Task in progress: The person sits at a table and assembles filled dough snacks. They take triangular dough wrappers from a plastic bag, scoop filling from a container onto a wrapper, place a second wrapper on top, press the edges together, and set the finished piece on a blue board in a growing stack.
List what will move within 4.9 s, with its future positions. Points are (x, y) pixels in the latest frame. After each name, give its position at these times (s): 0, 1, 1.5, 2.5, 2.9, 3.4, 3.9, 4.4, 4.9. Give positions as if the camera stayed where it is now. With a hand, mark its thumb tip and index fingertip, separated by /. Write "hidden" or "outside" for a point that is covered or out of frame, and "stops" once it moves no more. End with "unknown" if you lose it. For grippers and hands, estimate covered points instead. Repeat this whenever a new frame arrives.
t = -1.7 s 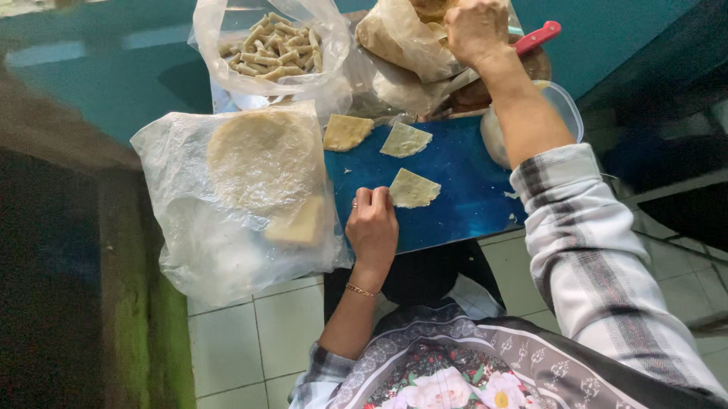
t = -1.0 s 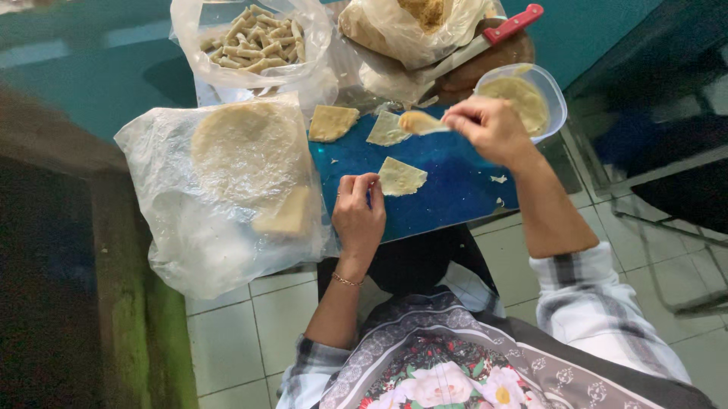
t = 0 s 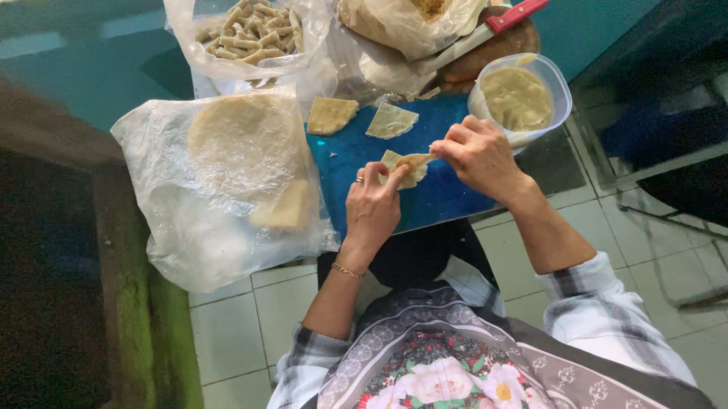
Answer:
small plastic spoon: (419, 160) (402, 109) (400, 108) (412, 85) hidden hidden hidden hidden hidden
left hand: (393, 190)/(404, 168) (383, 137)/(392, 116) (381, 140)/(390, 124) (374, 143)/(380, 126) (372, 187)/(365, 173) (374, 174)/(371, 175) (389, 183)/(384, 175) (383, 181)/(384, 178) (389, 186)/(387, 185)
right hand: (439, 156)/(436, 151) (416, 104)/(414, 101) (419, 102)/(415, 99) (436, 73)/(430, 73) unknown

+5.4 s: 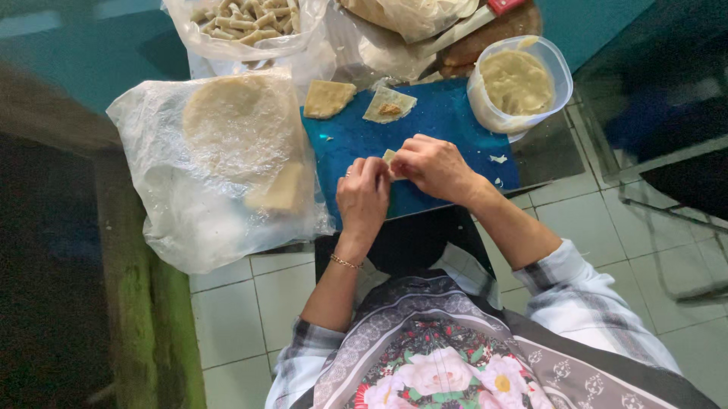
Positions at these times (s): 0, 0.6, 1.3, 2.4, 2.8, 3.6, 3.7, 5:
thin pale dough wrapper: (389, 106) (389, 106) (389, 106) (389, 106) (387, 102) (383, 98) (383, 99) (377, 90)
left hand: (387, 172)/(384, 171) (391, 176)/(391, 173) (389, 173)/(391, 168) (369, 125)/(369, 122) (369, 110)/(360, 105) (376, 112)/(375, 106) (375, 111)/(374, 108) (375, 89)/(374, 86)

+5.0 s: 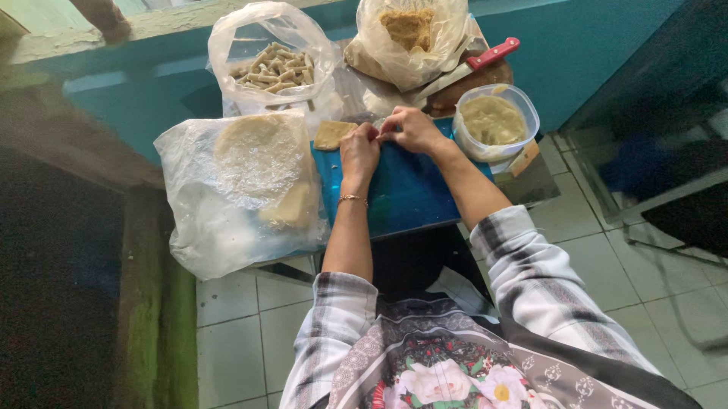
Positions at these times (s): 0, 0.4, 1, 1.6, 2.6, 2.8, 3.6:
small stack of yellowish cut wrappers: (332, 135) (332, 135) (332, 135) (332, 135) (332, 130) (353, 124) (356, 160)
left hand: (379, 133)/(378, 130) (375, 128)/(375, 128) (373, 141)/(373, 132) (393, 186)/(399, 178) (385, 183)/(390, 177) (369, 177)/(365, 163) (369, 176)/(365, 167)
right hand: (381, 137)/(381, 132) (386, 134)/(385, 132) (390, 144)/(391, 133) (399, 121)/(400, 119) (353, 138)/(352, 132) (370, 125)/(369, 122) (375, 176)/(373, 168)

